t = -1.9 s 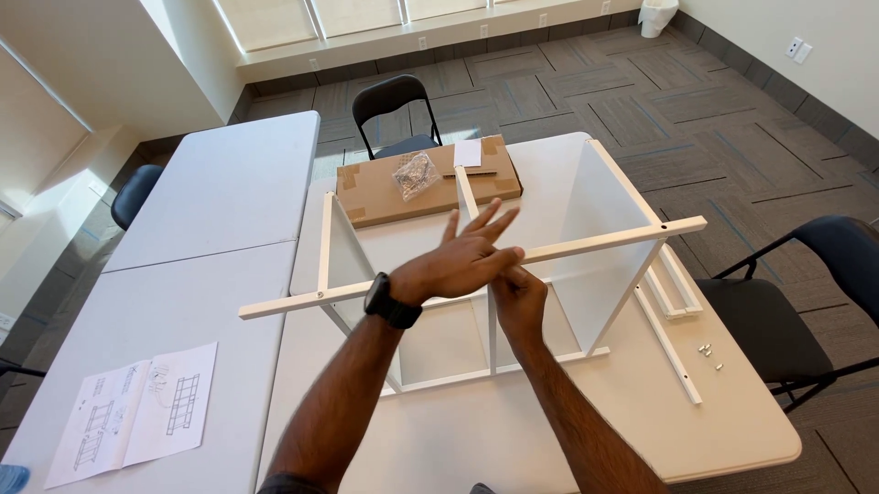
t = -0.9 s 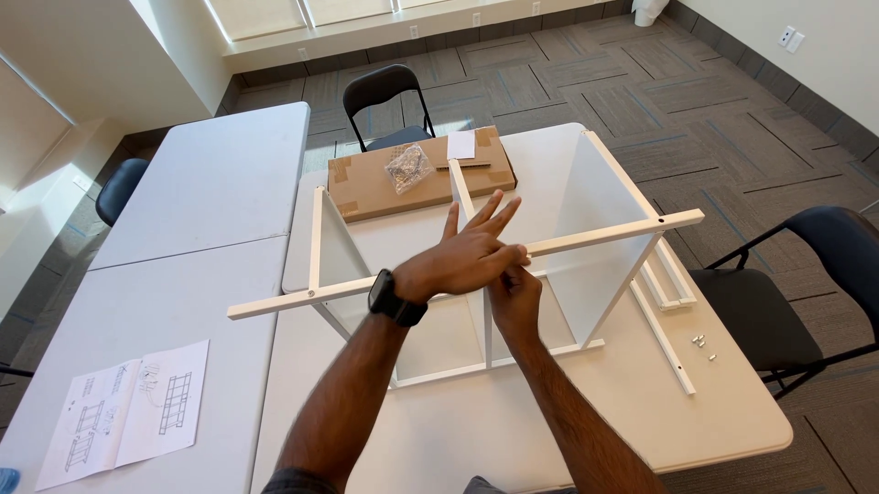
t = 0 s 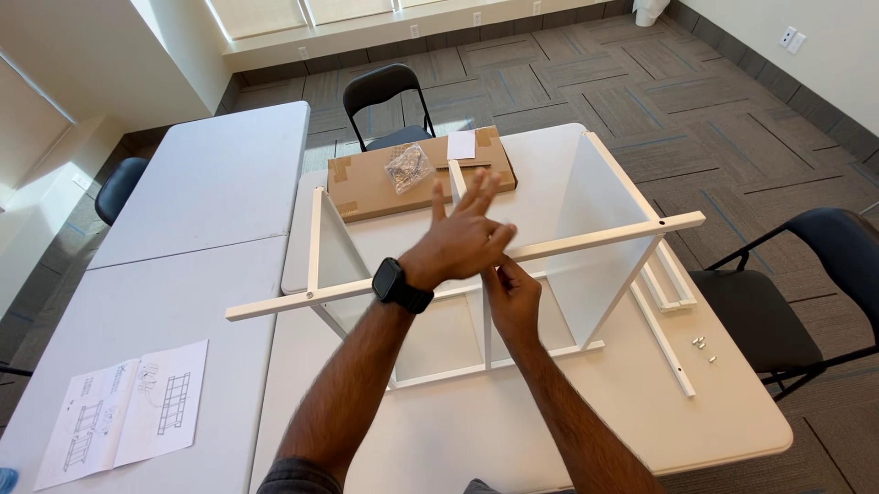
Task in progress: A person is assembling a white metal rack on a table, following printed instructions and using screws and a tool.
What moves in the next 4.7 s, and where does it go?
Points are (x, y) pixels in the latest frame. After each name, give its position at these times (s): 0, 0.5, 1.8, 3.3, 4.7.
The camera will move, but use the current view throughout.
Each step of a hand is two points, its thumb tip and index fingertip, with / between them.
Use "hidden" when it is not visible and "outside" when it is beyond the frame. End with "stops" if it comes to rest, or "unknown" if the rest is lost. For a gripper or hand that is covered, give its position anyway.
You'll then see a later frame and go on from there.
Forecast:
small metal Allen key: (475, 252) (477, 261) (490, 246) (715, 326) (697, 344)
silver screw: hidden hidden hidden (690, 344) (683, 362)
left hand: (520, 230)/(517, 245) (470, 264)/(461, 268) (481, 238)/(492, 236) (723, 337)/(717, 334) (704, 353)/(700, 351)
right hand: (487, 264)/(484, 257) (484, 257)/(480, 247) (488, 243)/(481, 244) (739, 377)/(735, 368) (704, 366)/(702, 354)

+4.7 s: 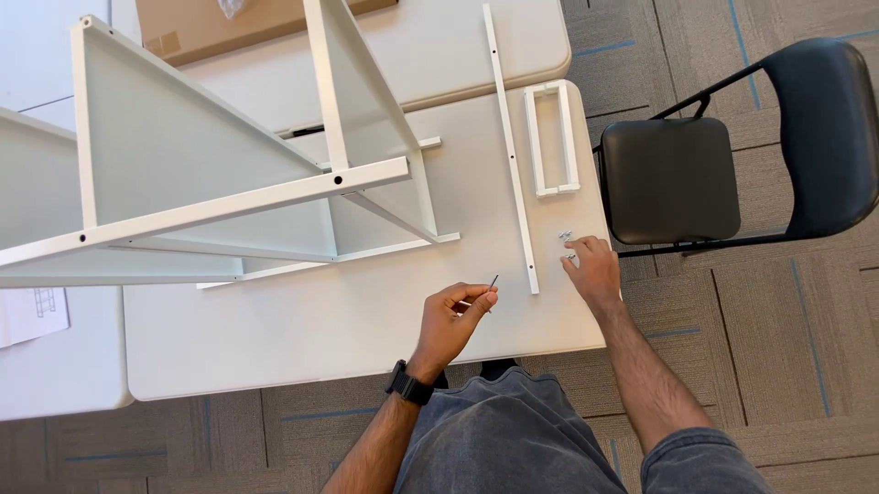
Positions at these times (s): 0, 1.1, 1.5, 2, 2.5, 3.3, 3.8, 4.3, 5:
small metal Allen key: (493, 281) hidden hidden outside outside outside outside outside outside
silver screw: (468, 303) hidden hidden hidden hidden hidden hidden outside outside
left hand: (495, 295)/(495, 289) (182, 360)/(162, 356) outside outside outside outside outside outside outside
right hand: (564, 262)/(565, 249) (162, 389)/(155, 382) outside outside outside outside outside outside outside

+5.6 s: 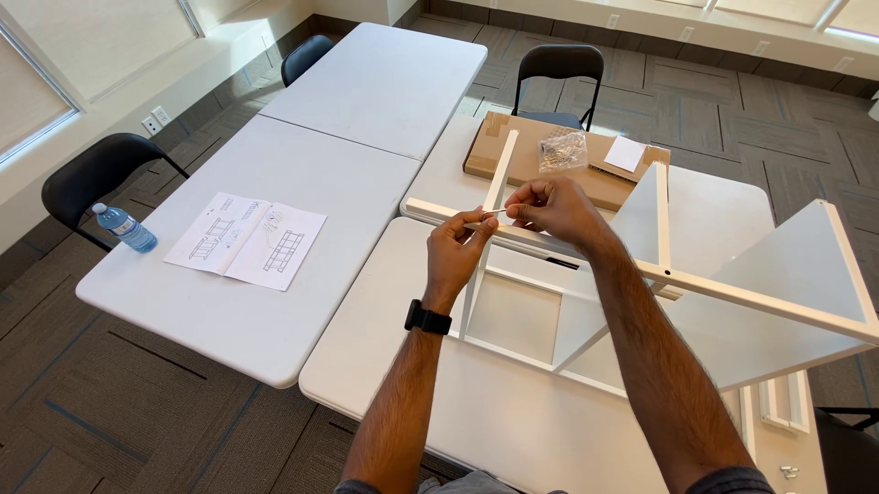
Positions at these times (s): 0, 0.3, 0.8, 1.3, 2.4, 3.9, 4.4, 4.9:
right hand: (504, 212)/(507, 204) (494, 198)/(501, 192) (460, 208)/(453, 203) (482, 251)/(486, 245) (483, 230)/(492, 251) (448, 221)/(454, 228) (489, 189)/(506, 201) (475, 234)/(487, 257)

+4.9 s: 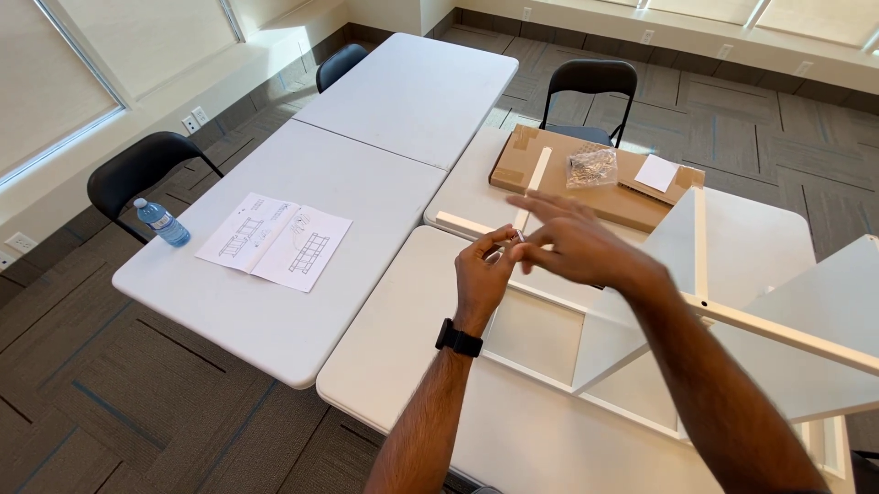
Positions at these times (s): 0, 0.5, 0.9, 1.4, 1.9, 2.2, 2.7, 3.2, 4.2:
small metal Allen key: (521, 236) (523, 233) (525, 231) (526, 229) (527, 226) (514, 228) (512, 225) (505, 234) (584, 266)
right hand: (507, 250)/(517, 274) (483, 214)/(484, 218) (532, 233)/(539, 255) (471, 236)/(476, 242) (536, 244)/(535, 245) (501, 214)/(506, 216) (506, 235)/(506, 238) (520, 227)/(517, 233) (603, 269)/(605, 267)

